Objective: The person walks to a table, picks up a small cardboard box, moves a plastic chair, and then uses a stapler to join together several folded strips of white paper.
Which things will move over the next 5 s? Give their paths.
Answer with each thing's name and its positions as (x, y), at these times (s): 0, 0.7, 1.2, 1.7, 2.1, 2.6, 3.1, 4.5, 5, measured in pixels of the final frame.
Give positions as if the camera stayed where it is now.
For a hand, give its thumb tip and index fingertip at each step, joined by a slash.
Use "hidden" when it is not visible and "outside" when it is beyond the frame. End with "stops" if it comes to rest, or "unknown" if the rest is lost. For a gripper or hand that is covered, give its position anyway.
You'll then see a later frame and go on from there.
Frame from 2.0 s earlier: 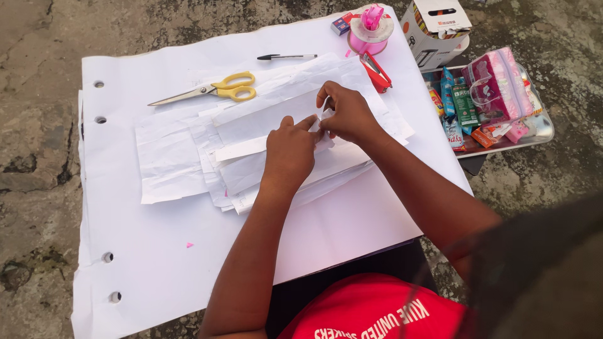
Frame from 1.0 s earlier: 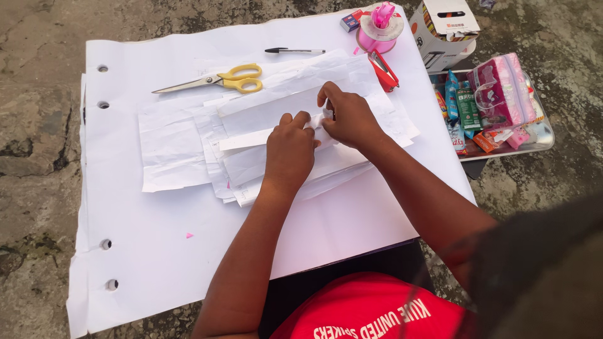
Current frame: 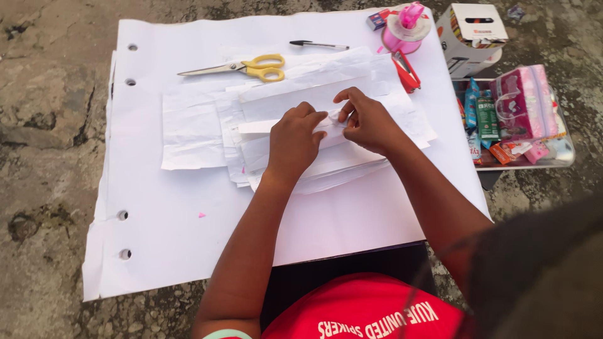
folded white paper strip: (292, 126) (297, 126) (298, 127) (299, 127) (290, 127) (298, 118) (300, 116) (290, 124) (299, 122)
left hand: (325, 136)/(327, 115) (321, 129)/(329, 120) (321, 128)/(329, 118) (325, 130)/(327, 125) (317, 134)/(325, 122) (353, 135)/(344, 119) (353, 134)/(345, 120) (328, 133)/(327, 127) (332, 137)/(332, 123)
right hand: (349, 133)/(337, 104) (355, 129)/(344, 101) (361, 147)/(340, 114) (365, 148)/(334, 116) (361, 146)/(328, 116) (209, 232)/(188, 218) outside (341, 144)/(338, 107) (344, 139)/(339, 113)

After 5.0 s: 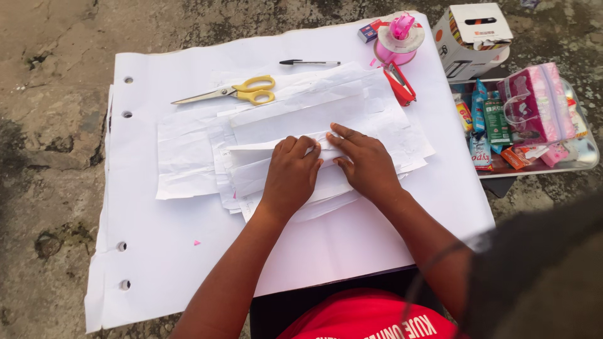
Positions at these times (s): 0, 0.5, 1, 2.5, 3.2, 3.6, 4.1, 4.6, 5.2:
left hand: (321, 163)/(320, 148) (316, 169)/(306, 142) (317, 167)/(308, 144) (307, 149)/(309, 149) (309, 151)/(310, 150) (318, 154)/(313, 151) (316, 149)/(317, 148) (319, 158)/(319, 150) (312, 149)/(316, 147)
right hand: (335, 162)/(328, 136) (334, 163)/(326, 137) (328, 161)/(327, 136) (319, 164)/(326, 137) (317, 163)/(328, 133) (318, 163)/(326, 134) (319, 164)/(326, 134) (394, 92)/(402, 67) (410, 106)/(419, 80)

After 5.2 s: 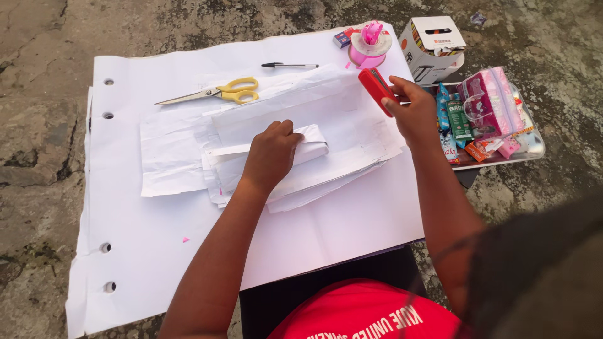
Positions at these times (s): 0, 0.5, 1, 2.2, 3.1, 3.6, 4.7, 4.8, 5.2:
red stapler: (378, 91) (329, 158) (319, 155) (317, 160) (317, 154) (374, 141) (377, 93) stops
left hand: (298, 141)/(301, 140) (296, 138)/(298, 138) (296, 133)/(295, 137) (289, 145)/(307, 129) (293, 147)/(301, 109) (298, 149)/(307, 139) (305, 161)/(304, 141) (304, 161)/(305, 142) (269, 156)/(260, 141)
right hand: (385, 102)/(391, 78) (347, 154)/(336, 146) (328, 152)/(323, 144) (316, 142)/(324, 148) (322, 140)/(320, 147) (387, 128)/(373, 133) (366, 103)/(376, 82) (343, 126)/(345, 106) (309, 159)/(302, 131)

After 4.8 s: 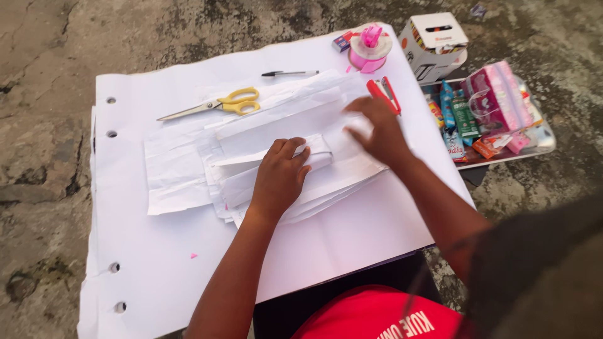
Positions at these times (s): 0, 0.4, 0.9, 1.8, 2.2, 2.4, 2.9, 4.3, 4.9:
left hand: (309, 170)/(309, 151) (273, 167)/(264, 153) (291, 164)/(282, 143) (276, 160)/(281, 153) (271, 157)/(278, 155) (270, 159)/(277, 154) (271, 159)/(277, 156) (270, 159)/(259, 151) (264, 161)/(270, 142)
right hand: (347, 132)/(348, 112) (314, 168)/(305, 139) (314, 168)/(304, 140) (297, 171)/(288, 149) (296, 170)/(289, 164) (295, 168)/(288, 160) (295, 166)/(288, 159) (309, 158)/(296, 150) (308, 158)/(296, 149)

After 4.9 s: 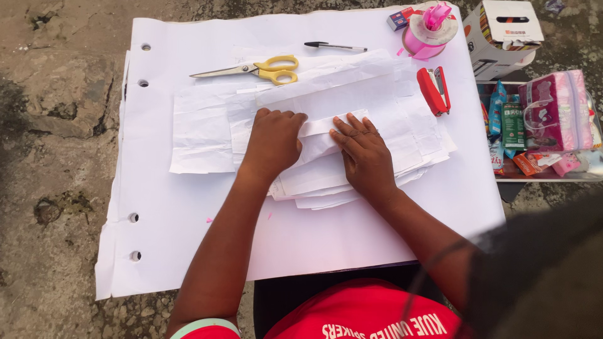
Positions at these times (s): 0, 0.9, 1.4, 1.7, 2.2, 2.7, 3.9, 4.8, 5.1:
folded white paper strip: (315, 126) (315, 127) (314, 128) (314, 128) (319, 127) (322, 129) (317, 135) (313, 142) (311, 144)
left hand: (294, 139)/(304, 120) (302, 145)/(299, 122) (279, 135)/(295, 129) (261, 136)/(276, 137) (304, 133)/(294, 128) (303, 140)/(299, 132) (286, 145)/(308, 128) (272, 165)/(295, 147) (264, 171)/(284, 158)
right hand: (342, 144)/(331, 132) (345, 143)/(331, 126) (333, 149)/(324, 126) (332, 149)/(320, 130) (333, 149)/(321, 131) stops

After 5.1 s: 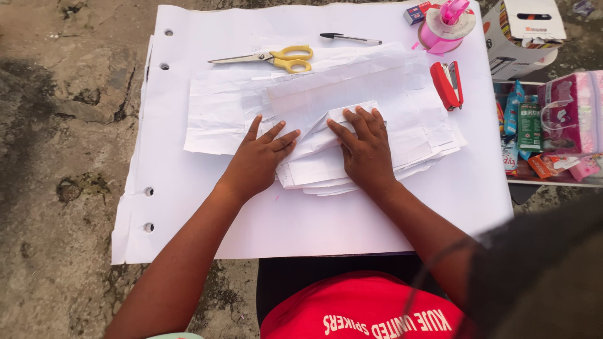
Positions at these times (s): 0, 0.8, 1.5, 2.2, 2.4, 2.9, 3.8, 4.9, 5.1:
left hand: (273, 155)/(293, 143) (314, 159)/(311, 148) (310, 136)/(304, 138) (308, 148)/(303, 142) (303, 141)/(302, 142) (309, 138)/(287, 138) (318, 146)/(309, 144) (292, 131)/(285, 134) (295, 127)/(286, 126)
right hand: (340, 139)/(329, 121) (338, 142)/(329, 121) (327, 146)/(329, 122) (329, 138)/(330, 121) stops

